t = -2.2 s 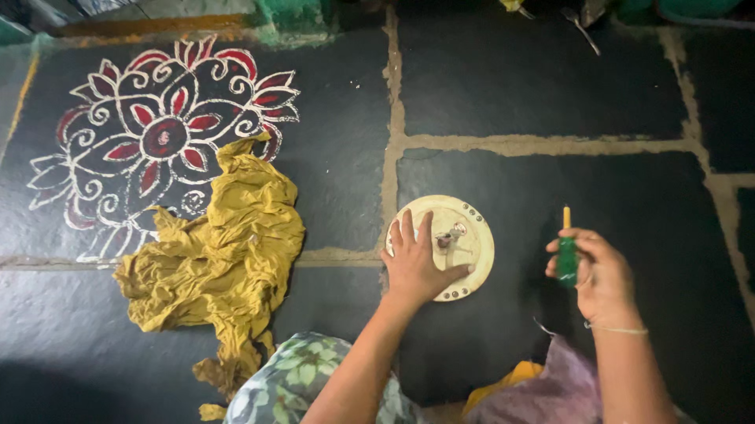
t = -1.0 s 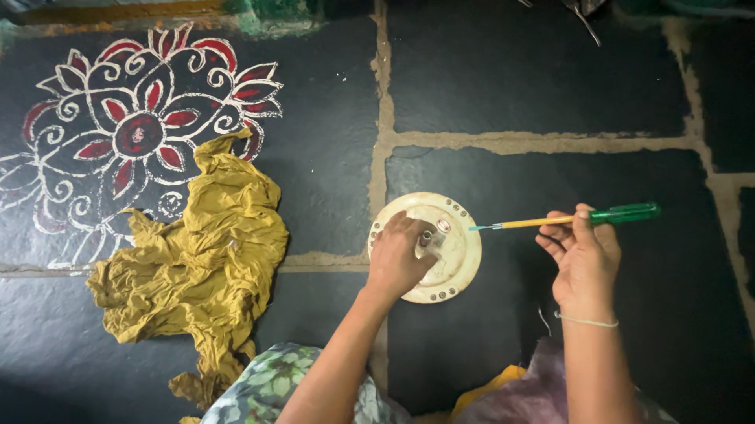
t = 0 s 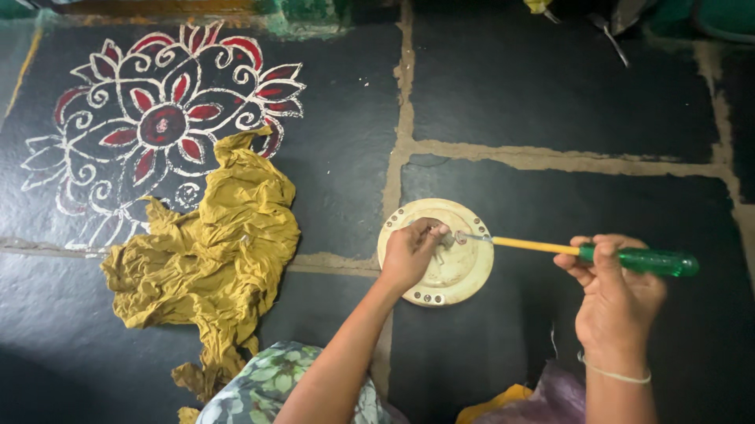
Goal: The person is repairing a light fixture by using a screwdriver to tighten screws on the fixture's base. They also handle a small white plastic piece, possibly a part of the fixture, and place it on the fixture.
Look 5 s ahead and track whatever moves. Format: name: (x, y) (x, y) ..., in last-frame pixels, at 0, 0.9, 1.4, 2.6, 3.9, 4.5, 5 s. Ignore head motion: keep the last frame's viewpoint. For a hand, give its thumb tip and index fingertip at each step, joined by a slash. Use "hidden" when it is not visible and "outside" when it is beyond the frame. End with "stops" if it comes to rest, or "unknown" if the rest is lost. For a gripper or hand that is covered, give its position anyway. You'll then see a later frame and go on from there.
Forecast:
screwdriver with green handle and yellow shaft: (569, 250) (504, 265) (500, 259) (507, 259) stops
round cream fixture base: (435, 251) (429, 237) (431, 239) stops
small grey fitting piece: (446, 237) (399, 210) (409, 211) (421, 215) stops
left hand: (440, 231)/(442, 231) (388, 192)/(407, 205) (403, 195)/(419, 208) (416, 201)/(428, 211) stops
right hand: (601, 242)/(599, 243) (524, 278)/(528, 265) (517, 268)/(521, 254) (519, 268)/(527, 256) (511, 274)/(520, 260) stops

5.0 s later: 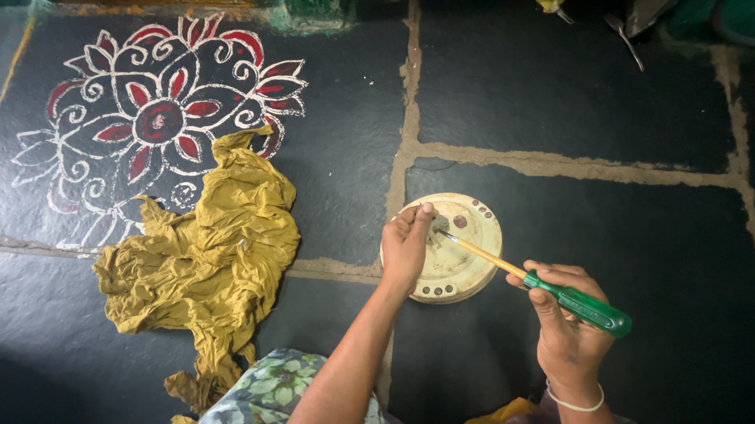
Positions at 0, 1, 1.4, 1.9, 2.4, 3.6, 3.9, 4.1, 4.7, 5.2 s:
screwdriver with green handle and yellow shaft: (520, 274) (535, 283) (547, 277) (645, 240) (511, 291) (447, 269) (445, 277) (437, 281) (464, 285) (455, 286)
round cream fixture base: (442, 249) (446, 246) (445, 249) (430, 252) (407, 244) (415, 247) (417, 248) (415, 245) (412, 248) (417, 245)
small grey fitting piece: (440, 224) (448, 228) (453, 239) (414, 226) (380, 216) (393, 217) (397, 219) (394, 218) (403, 221) (409, 219)
left hand: (428, 206)/(440, 214) (438, 217)/(444, 218) (448, 233)/(448, 233) (400, 206)/(413, 219) (360, 191)/(378, 206) (376, 192)/(395, 208) (379, 195)/(398, 211) (375, 194)/(395, 210) (389, 198)/(405, 211) (394, 197)/(410, 209)
right hand: (532, 289)/(541, 272) (553, 284)/(561, 283) (569, 274)/(580, 267) (695, 285)/(678, 282) (529, 312)/(522, 285) (448, 294)/(451, 260) (447, 299)/(448, 273) (430, 303)/(435, 275) (472, 313)/(485, 286) (452, 305)/(463, 279)

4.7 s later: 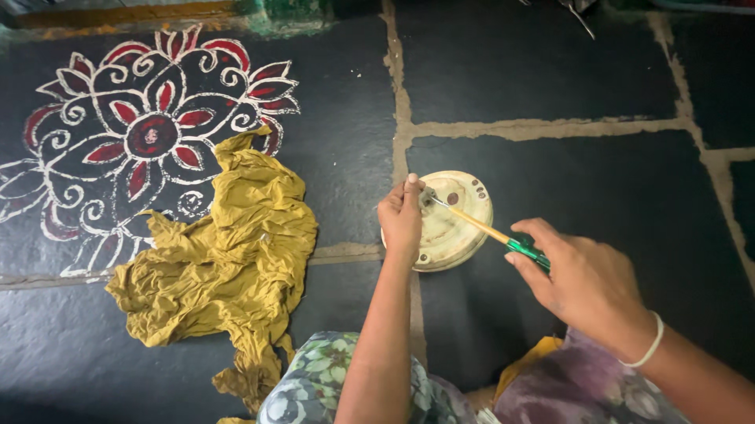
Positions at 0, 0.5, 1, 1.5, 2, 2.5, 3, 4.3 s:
screwdriver with green handle and yellow shaft: (505, 240) (505, 238) (505, 234) (504, 233) (505, 234) (506, 232) (510, 223) (516, 224)
right hand: (518, 263)/(524, 238) (507, 255)/(510, 231) (506, 250)/(512, 228) (505, 248)/(510, 227) (503, 244)/(523, 240) (520, 252)/(507, 227) (498, 229)/(528, 236) (530, 231)/(530, 226)

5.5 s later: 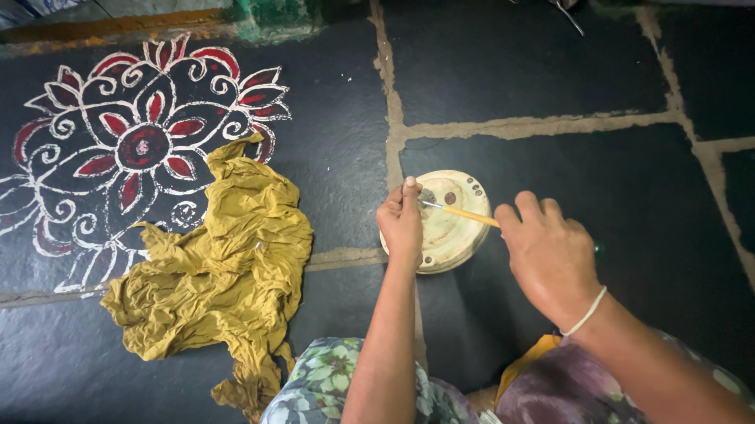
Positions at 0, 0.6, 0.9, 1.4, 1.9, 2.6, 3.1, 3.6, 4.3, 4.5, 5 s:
screwdriver with green handle and yellow shaft: (506, 225) (509, 247) (523, 263) (497, 254) (501, 235) (497, 235) (498, 235) (497, 234) (496, 233) (499, 222) (494, 223)
left hand: (411, 180)/(423, 189) (399, 180)/(417, 188) (397, 180)/(415, 189) stops
right hand: (507, 233)/(508, 223) (533, 287)/(513, 240) (546, 271)/(533, 265) (517, 266)/(506, 257) (519, 240)/(505, 243) (515, 237)/(504, 244) (515, 238)/(503, 242) (515, 235)/(503, 241) (511, 234)/(498, 239) (512, 238)/(510, 213) (494, 238)/(514, 223)

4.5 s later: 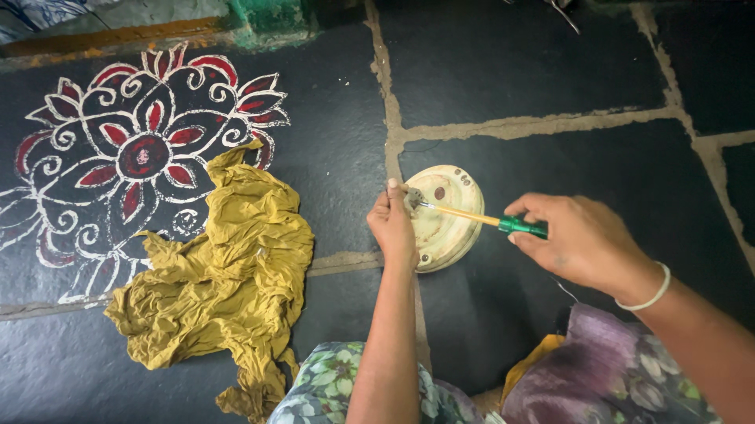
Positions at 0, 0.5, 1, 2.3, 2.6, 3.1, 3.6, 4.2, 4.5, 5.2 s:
screwdriver with green handle and yellow shaft: (495, 221) (491, 222) (490, 218) (497, 209) (498, 214) (498, 214) (498, 210) (528, 205) (538, 251) (538, 265)
small grey fitting piece: (413, 198) (411, 198) (412, 199) (413, 200) (413, 200) (413, 200) (412, 200) (411, 200) (412, 202) (447, 205)
left hand: (393, 183)/(412, 192) (389, 183)/(409, 191) (390, 183)/(410, 192) (390, 185)/(410, 192) (391, 185)/(411, 194) (390, 185)/(410, 193) (391, 186)/(410, 193) (389, 185)/(410, 194) (392, 186)/(410, 195) (441, 195)/(436, 197)
right hand: (509, 237)/(507, 212) (491, 238)/(510, 221) (483, 231)/(502, 222) (486, 212)/(480, 200) (479, 215)/(477, 204) (468, 214)/(466, 204) (461, 213)/(462, 205) (504, 200)/(518, 199) (524, 246)/(537, 243) (454, 218)/(450, 210)

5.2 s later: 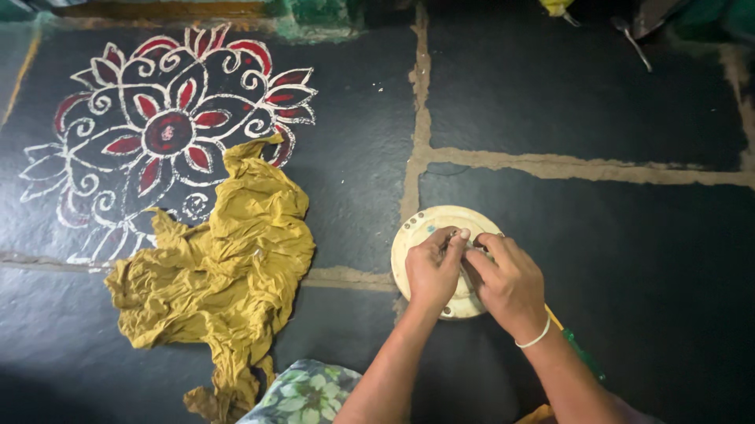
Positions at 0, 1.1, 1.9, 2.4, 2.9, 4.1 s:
small grey fitting piece: (467, 245) (471, 262) stops
left hand: (464, 233)/(459, 232) (464, 280)/(441, 266) (463, 277)/(456, 263) (468, 278)/(454, 242) (457, 273)/(454, 244) (462, 279)/(454, 241)
right hand: (471, 262)/(468, 253) (498, 273)/(486, 276) (472, 265)/(480, 251) (472, 266)/(487, 250) (470, 267)/(469, 273) (470, 269)/(468, 272)

